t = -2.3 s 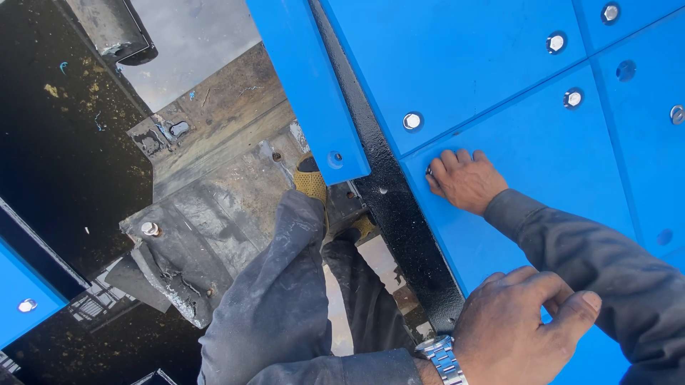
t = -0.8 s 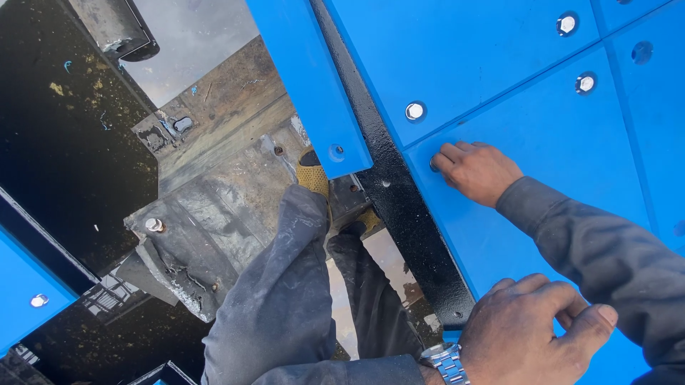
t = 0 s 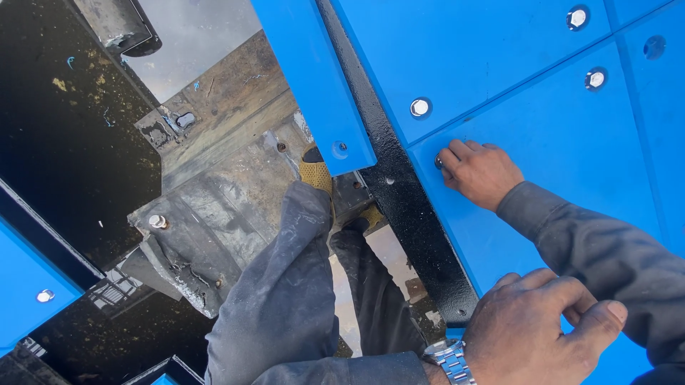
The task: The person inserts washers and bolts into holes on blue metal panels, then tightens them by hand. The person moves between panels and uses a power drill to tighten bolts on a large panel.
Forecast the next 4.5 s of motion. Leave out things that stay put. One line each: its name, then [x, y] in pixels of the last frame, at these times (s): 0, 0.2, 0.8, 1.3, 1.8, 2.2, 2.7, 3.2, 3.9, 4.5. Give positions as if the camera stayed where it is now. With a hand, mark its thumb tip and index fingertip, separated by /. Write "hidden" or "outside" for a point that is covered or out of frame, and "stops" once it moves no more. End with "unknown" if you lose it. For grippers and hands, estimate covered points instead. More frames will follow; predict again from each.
silver hex bolt: [439, 161] [444, 163] [459, 166] [489, 182] [520, 197] [617, 275] outside outside outside [670, 252]
flat metal washer: hidden hidden [444, 158] [448, 157] [482, 189] [579, 254] [644, 273] [549, 234] stops
left hand: [615, 323]/[581, 337] [613, 325]/[580, 336] [619, 319]/[583, 335] [620, 313]/[581, 325] [622, 296]/[577, 314] [612, 298]/[584, 314] [426, 254]/[409, 264] [440, 247]/[426, 258] [469, 253]/[455, 265] [514, 280]/[486, 296]
right hand: [444, 175]/[449, 162] [450, 174]/[448, 163] [461, 175]/[478, 172] [454, 171]/[451, 166] [489, 190]/[488, 193] [595, 257]/[593, 263] [662, 280]/[667, 285] [635, 270]/[650, 262] [652, 263]/[666, 256] [640, 255]/[655, 261]

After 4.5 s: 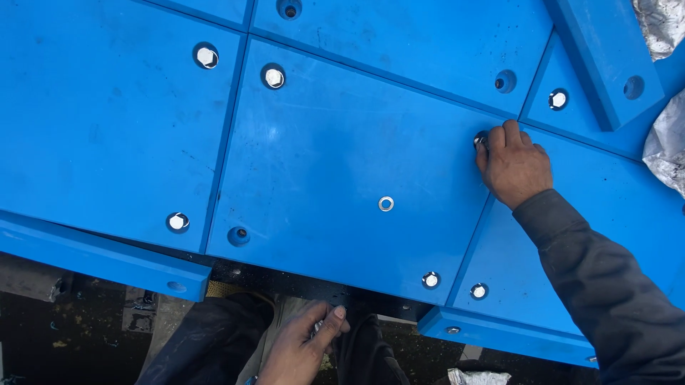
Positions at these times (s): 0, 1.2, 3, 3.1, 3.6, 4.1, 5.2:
silver hex bolt: [481, 140] [480, 139] hidden [476, 154] stops
flat metal washer: [386, 203] [386, 203] [386, 203] [386, 203] [238, 244] hidden hidden
silver hex bolt: hidden hidden hidden hidden [106, 346] [139, 331] hidden
silver hex bolt: hidden hidden hidden hidden [83, 366] hidden [53, 360]
left hand: [341, 307]/[341, 332] [329, 318]/[328, 344] [253, 282]/[230, 267] [245, 282]/[231, 267] [82, 349]/[95, 320] [103, 325]/[153, 305] [16, 364]/[64, 326]

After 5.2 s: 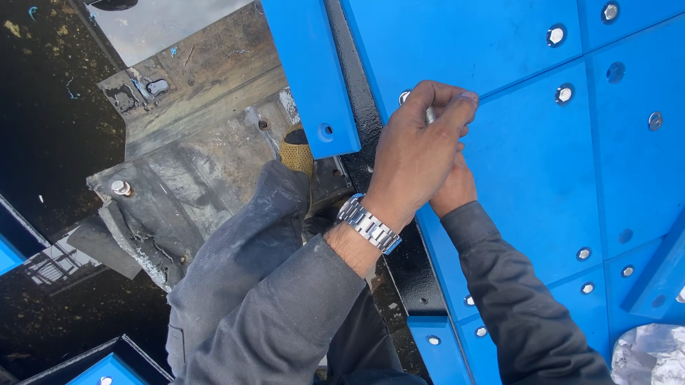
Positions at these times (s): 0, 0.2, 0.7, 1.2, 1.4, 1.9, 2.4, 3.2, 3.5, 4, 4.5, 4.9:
silver hex bolt: [430, 114] [430, 114] [430, 112] [431, 109] [436, 110] [435, 109] [455, 129] [458, 125] [458, 117] [448, 111] [457, 116] [460, 129]
left hand: [470, 100]/[468, 105] [472, 102]/[469, 105] [472, 100]/[467, 100] [478, 96]/[472, 95] [483, 96]/[476, 96] [480, 95]/[474, 92] [498, 122]/[489, 117] [513, 120]/[502, 113] [514, 113]/[504, 107] [505, 102]/[500, 95] [512, 111]/[505, 103] [518, 129]/[507, 122]
right hand: [417, 165]/[428, 137] [416, 169]/[423, 143] [408, 170]/[419, 147] [417, 176]/[425, 160] [419, 173]/[426, 159] [416, 174]/[422, 153] [402, 178]/[412, 145] [410, 161]/[412, 137] [422, 146]/[411, 128] [436, 135]/[417, 121] [432, 148]/[423, 128] [442, 147]/[442, 121]

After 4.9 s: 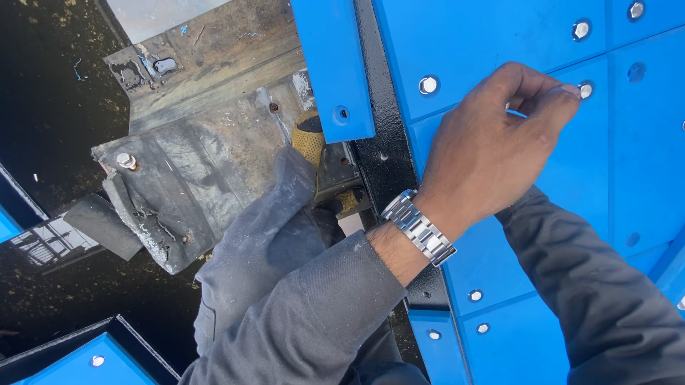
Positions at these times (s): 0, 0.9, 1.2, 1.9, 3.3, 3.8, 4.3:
silver hex bolt: [507, 106] [496, 98] [503, 113] [504, 104] [493, 85] [531, 79] [521, 136]
left hand: [577, 105]/[558, 101] [565, 98]/[547, 93] [573, 110]/[557, 104] [571, 99]/[554, 95] [555, 69]/[542, 68] [566, 90]/[565, 60] [548, 145]/[532, 136]
right hand: [471, 133]/[472, 108] [466, 144]/[455, 122] [458, 129]/[471, 105] [470, 126]/[461, 109] [434, 157]/[440, 130] [440, 157]/[450, 146] [612, 167]/[644, 166]

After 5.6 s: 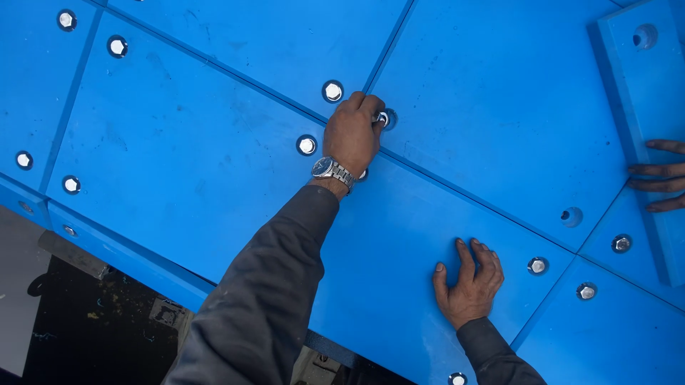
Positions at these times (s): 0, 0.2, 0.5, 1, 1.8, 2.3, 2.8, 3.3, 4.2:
silver hex bolt: [380, 118] [388, 118] [387, 124] [389, 119] [392, 116] [389, 121] [393, 123] hidden hidden
left hand: [383, 125]/[379, 110] [391, 126]/[387, 111] [395, 133]/[390, 118] [398, 126]/[389, 116] [392, 122]/[384, 117] [391, 128]/[394, 115] [387, 129]/[398, 120] [390, 121]/[395, 112] [388, 122]/[394, 115]
right hand: [440, 265]/[460, 244] [441, 265]/[460, 243] [441, 266]/[460, 244] [441, 267]/[460, 243] [437, 272]/[448, 265] [412, 306]/[432, 291] [389, 333]/[386, 336] [381, 321]/[383, 322] [382, 320]/[385, 323]

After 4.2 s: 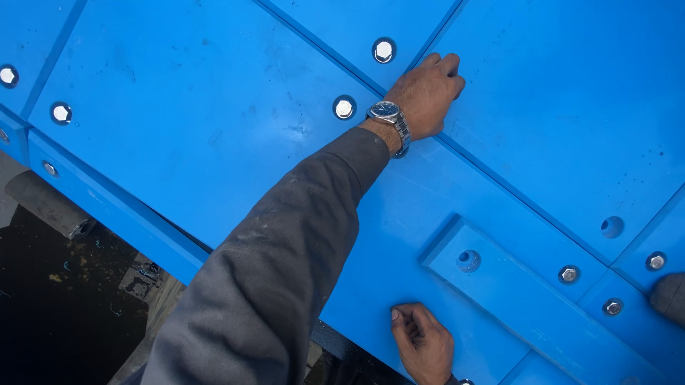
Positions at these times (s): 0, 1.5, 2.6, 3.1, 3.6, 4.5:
left hand: [435, 97]/[443, 91] outside/[56, 381] [8, 294]/[20, 292] unknown
right hand: [393, 313]/[396, 316] [20, 285]/[22, 267] outside outside [5, 84]/outside outside

